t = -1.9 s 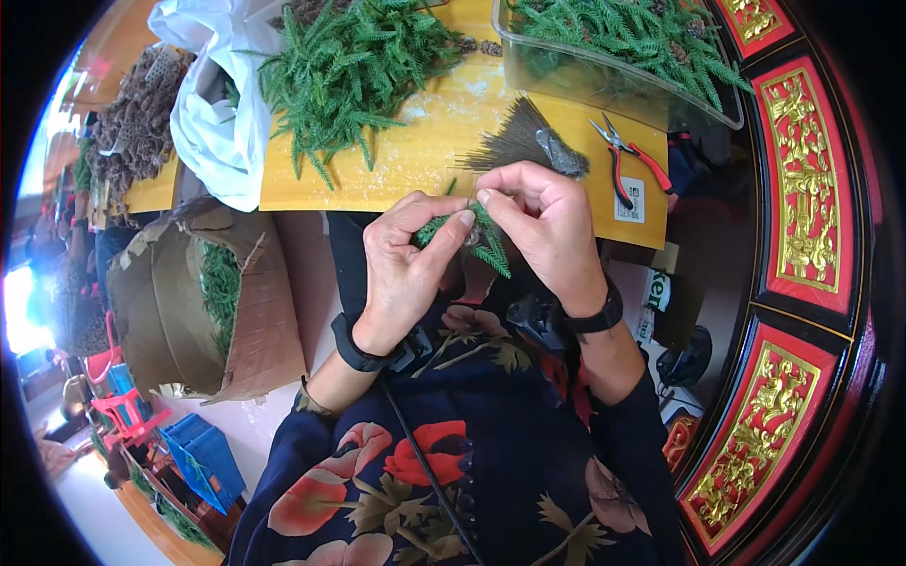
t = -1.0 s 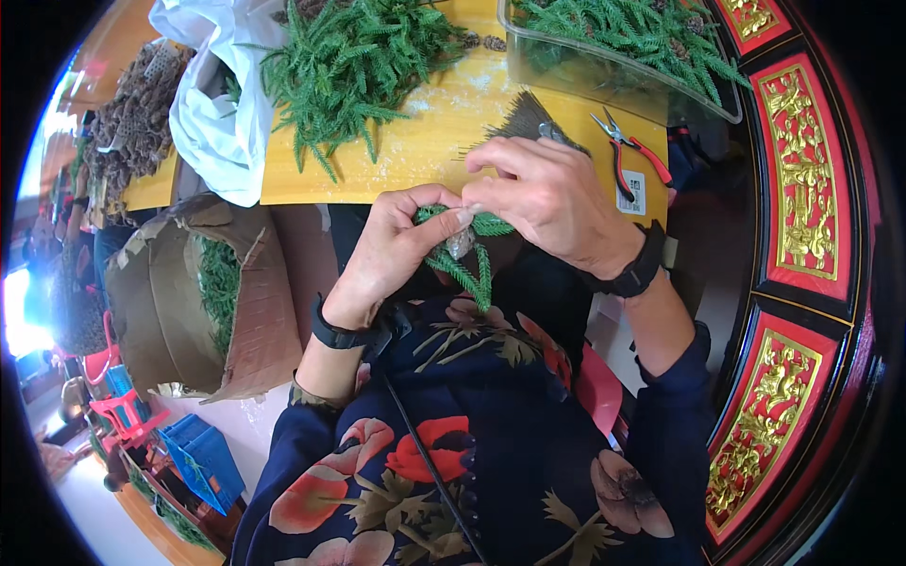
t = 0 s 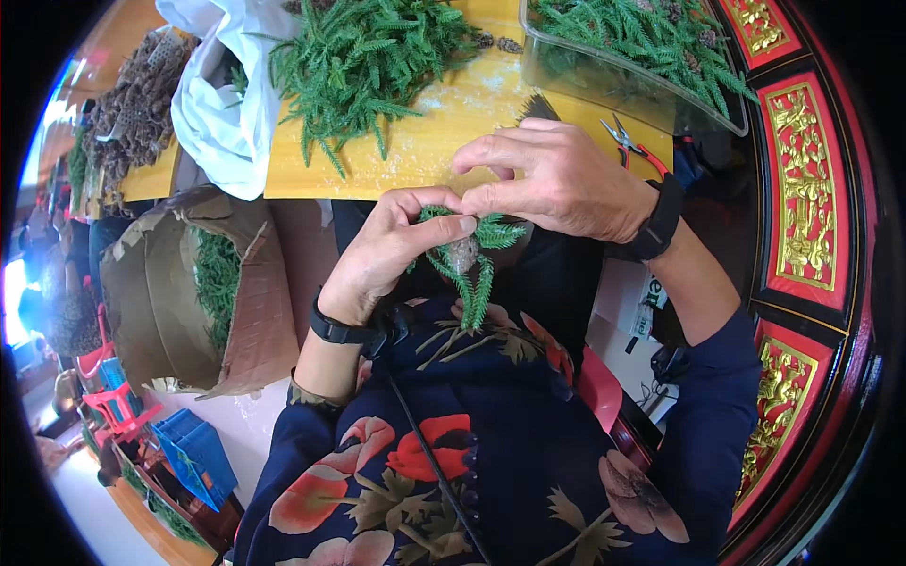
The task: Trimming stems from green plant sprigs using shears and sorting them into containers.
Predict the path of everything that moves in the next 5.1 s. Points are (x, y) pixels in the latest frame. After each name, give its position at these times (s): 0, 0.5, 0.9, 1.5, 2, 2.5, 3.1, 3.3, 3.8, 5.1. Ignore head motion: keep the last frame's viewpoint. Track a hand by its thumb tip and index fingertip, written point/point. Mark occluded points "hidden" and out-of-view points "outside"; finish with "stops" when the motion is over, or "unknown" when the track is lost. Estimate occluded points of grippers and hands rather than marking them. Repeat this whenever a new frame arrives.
green sprig cluster with pine cone: (464, 252) (462, 232) (464, 222) (460, 219) (461, 235) (461, 246) (459, 263) (461, 252) (458, 250) (476, 251)
left hand: (469, 224)/(474, 218) (456, 208)/(452, 200) (462, 204)/(464, 192) (454, 195)/(460, 185) (464, 208)/(470, 200) (465, 220)/(469, 214) (462, 232)/(472, 225) (470, 226)/(477, 221) (461, 217)/(468, 212) (473, 243)/(471, 218)
right hand: (491, 209)/(473, 199) (479, 200)/(471, 184) (479, 187)/(483, 182) (483, 175)/(482, 171) (486, 195)/(490, 191) (475, 202)/(478, 195) (494, 213)/(482, 208) (489, 209)/(480, 203) (489, 202)/(482, 190) (493, 212)/(489, 202)

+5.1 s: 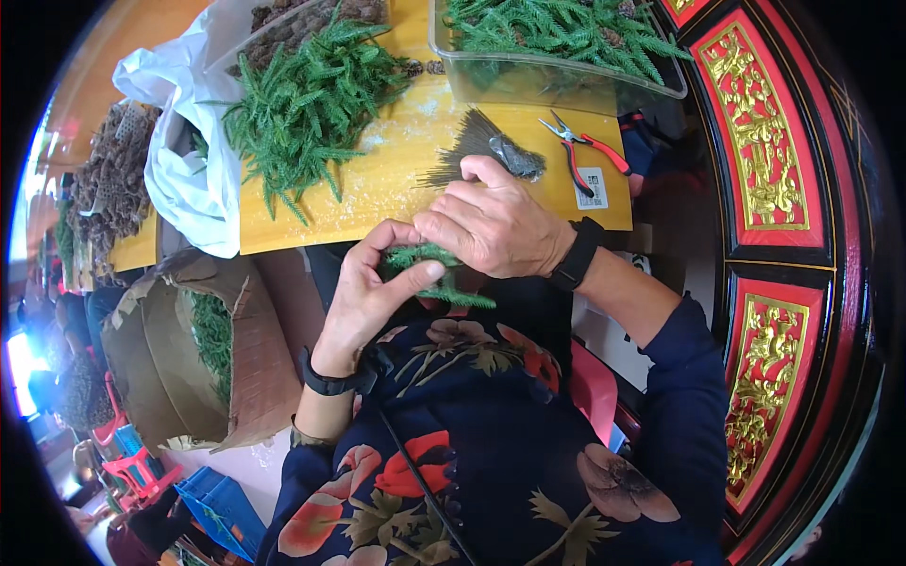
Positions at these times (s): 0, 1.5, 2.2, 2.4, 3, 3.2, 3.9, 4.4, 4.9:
green sprig cluster with pine cone: (433, 272) (385, 258) (386, 287) (388, 288) (420, 259) (394, 254) (384, 246) (383, 250) (366, 238)
red and black pliers: (575, 144) (583, 142) (464, 236) (462, 237) (478, 218) (448, 193) (430, 229) (429, 213) (421, 193)
left hand: (430, 265)/(425, 242) (372, 233)/(369, 219) (386, 266)/(389, 247) (391, 268)/(394, 249) (412, 244)/(412, 240) (387, 235)/(385, 229) (375, 228)/(374, 222) (374, 228)/(371, 223) (358, 227)/(334, 207)
right hand: (442, 233)/(435, 224) (581, 168)/(599, 146) (479, 247)/(461, 218) (475, 243)/(457, 218) (483, 230)/(477, 214) (454, 216)/(454, 200) (445, 250)/(450, 230) (450, 220)/(453, 207) (448, 210)/(446, 183)

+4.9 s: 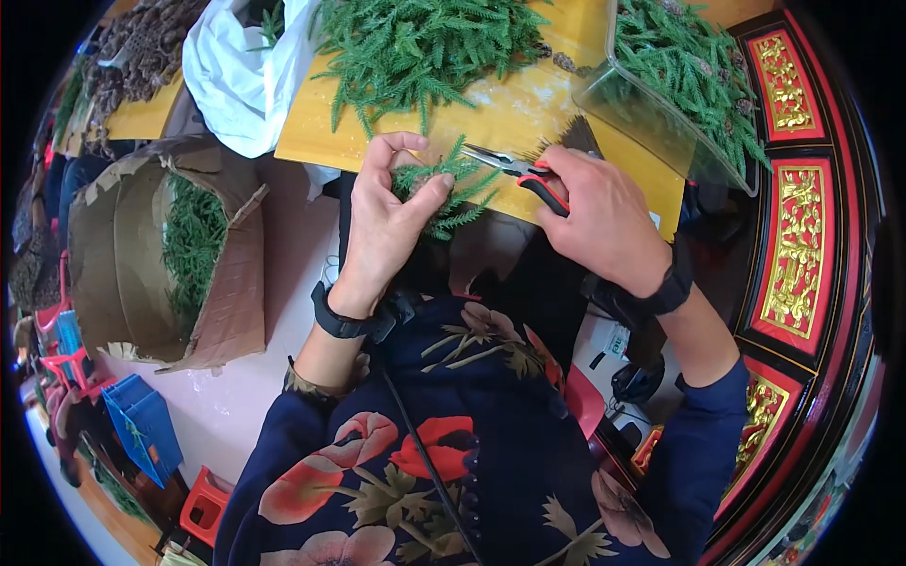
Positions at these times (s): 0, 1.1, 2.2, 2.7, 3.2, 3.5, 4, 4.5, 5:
green sprig cluster with pine cone: (437, 192) (450, 209) (451, 210) (476, 225) (620, 58) (708, 9) (708, 9) hidden hidden
red and black pliers: (527, 174) (520, 210) (519, 207) (513, 222) (673, 136) (744, 64) (651, 188) (643, 179) hidden
left hand: (444, 179)/(424, 147) (463, 198)/(438, 146) (460, 198)/(428, 144) (460, 223)/(457, 192) (469, 210)/(425, 132) (467, 208)/(444, 143) (453, 195)/(450, 165) (486, 219)/(472, 192) (500, 199)/(501, 171)
right hand: (547, 202)/(557, 177) (525, 252)/(509, 238) (532, 237)/(537, 212) (531, 245)/(539, 232) (655, 149)/(646, 140) (728, 77)/(732, 91) (637, 202)/(655, 190) (635, 186)/(652, 169) (610, 183)/(620, 162)

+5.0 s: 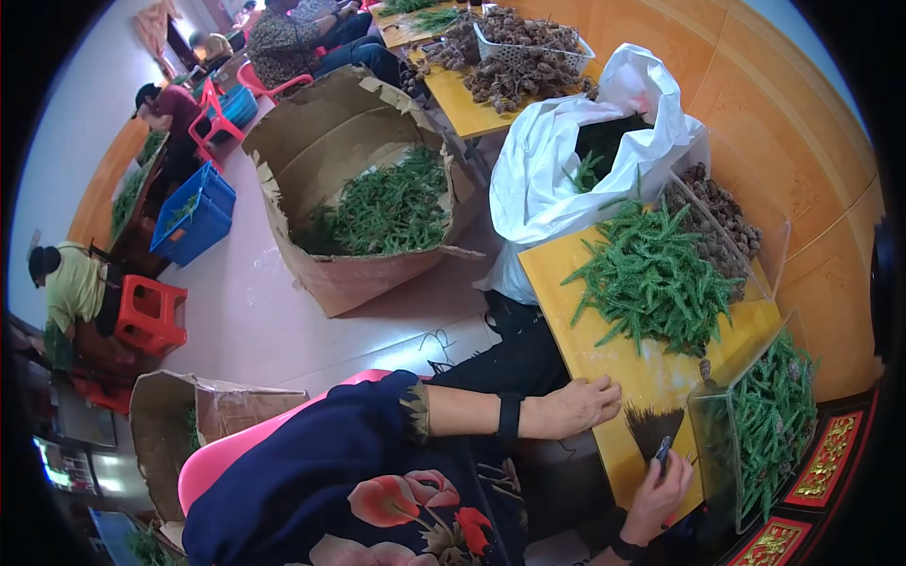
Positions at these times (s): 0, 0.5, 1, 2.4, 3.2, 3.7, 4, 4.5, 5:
small brown pine cone: (705, 368) (705, 368) (705, 368) (669, 398) (494, 485) (491, 484) (495, 486) (485, 485) (489, 480)
thin brown wire: hidden hidden hidden (567, 488) (480, 502) (487, 497) (494, 495) (476, 493) (475, 487)
left hand: (593, 419)/(611, 403) (601, 421)/(619, 400) (587, 450)/(625, 411) (663, 403)/(663, 392) (484, 471)/(519, 467) (478, 475)/(514, 464) (485, 471)/(519, 462) (487, 460)/(503, 467) (491, 453)/(507, 463)
right hand: (659, 467)/(677, 459) (654, 458)/(658, 458) (677, 453)/(675, 456) (549, 504)/(547, 502) (477, 512)/(479, 515) (484, 507)/(488, 512) (493, 506)/(498, 512) (473, 502)/(477, 511) (471, 496)/(475, 503)

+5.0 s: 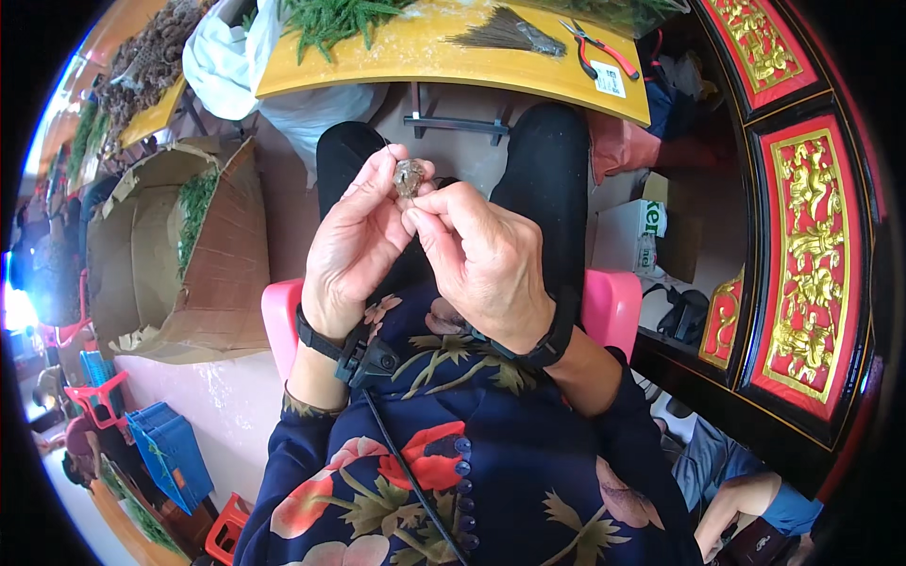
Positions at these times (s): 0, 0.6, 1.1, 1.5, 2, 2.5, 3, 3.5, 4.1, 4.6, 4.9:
small brown pine cone: (408, 178) (415, 182) (417, 179) (417, 179) (420, 180) (422, 182) (426, 184) (425, 188) (424, 185) (431, 190) (439, 193)
thin brown wire: (406, 197) (420, 200) (426, 195) (418, 197) (423, 197) (437, 186) (442, 182) (445, 187) (441, 190) (448, 188) (449, 189)
left hand: (375, 163)/(399, 151) (386, 167)/(404, 155) (386, 168)/(402, 156) (389, 168)/(400, 159) (390, 166)/(404, 159) (393, 165)/(414, 157) (396, 167)/(417, 160) (392, 169)/(410, 164) (397, 162)/(414, 159) (407, 168)/(428, 164) (412, 171)/(436, 168)
right hand: (425, 214)/(430, 207) (440, 203)/(447, 199) (446, 194)/(453, 192) (434, 205)/(442, 206) (438, 201)/(444, 202) (460, 188)/(462, 184) (471, 183)/(469, 178) (469, 197)/(471, 186) (467, 197)/(474, 193) (476, 193)/(482, 184) (474, 196)/(479, 187)

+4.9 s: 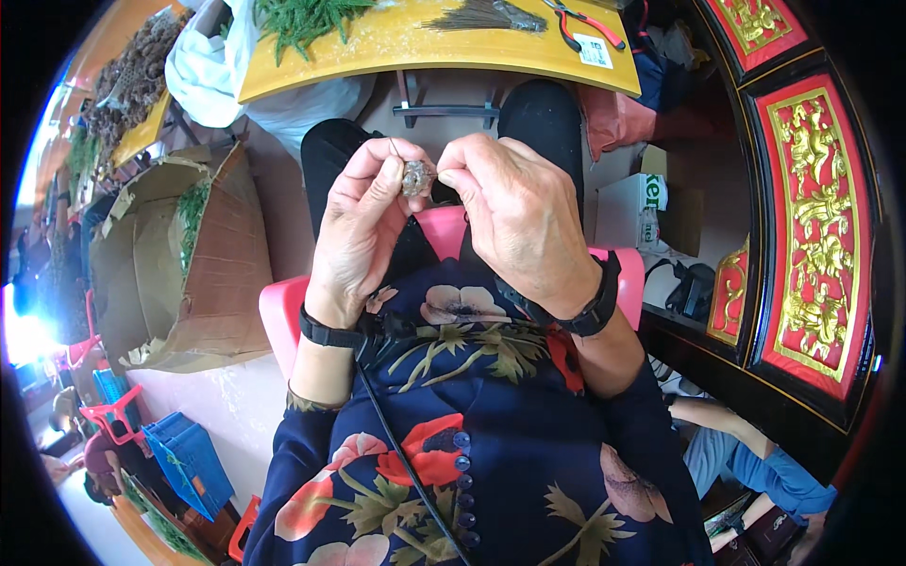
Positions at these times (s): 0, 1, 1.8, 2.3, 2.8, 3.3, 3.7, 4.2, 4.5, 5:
small brown pine cone: (416, 178) (425, 186) (392, 143) (387, 136) (387, 145) (397, 123) (405, 117) (404, 115) (406, 84) (447, 111)
thin brown wire: (429, 174) (442, 171) (400, 113) (401, 102) (393, 130) (419, 112) (430, 111) (419, 104) (427, 80) hidden
left hand: (389, 159)/(414, 154) (411, 151)/(430, 165) (386, 124)/(396, 124) (381, 115)/(391, 101) (379, 122)/(386, 107) (411, 125)/(391, 82) (412, 115)/(408, 81) (401, 107)/(408, 79) (418, 91)/(398, 41) (414, 84)/(402, 50)
right hand: (455, 178)/(459, 168) (468, 170)/(470, 161) (447, 86)/(438, 89) (418, 115)/(405, 97) (411, 126)/(399, 110) (431, 119)/(425, 105) (460, 89)/(451, 72) (437, 104)/(425, 87) (434, 85)/(436, 80) (467, 94)/(456, 97)

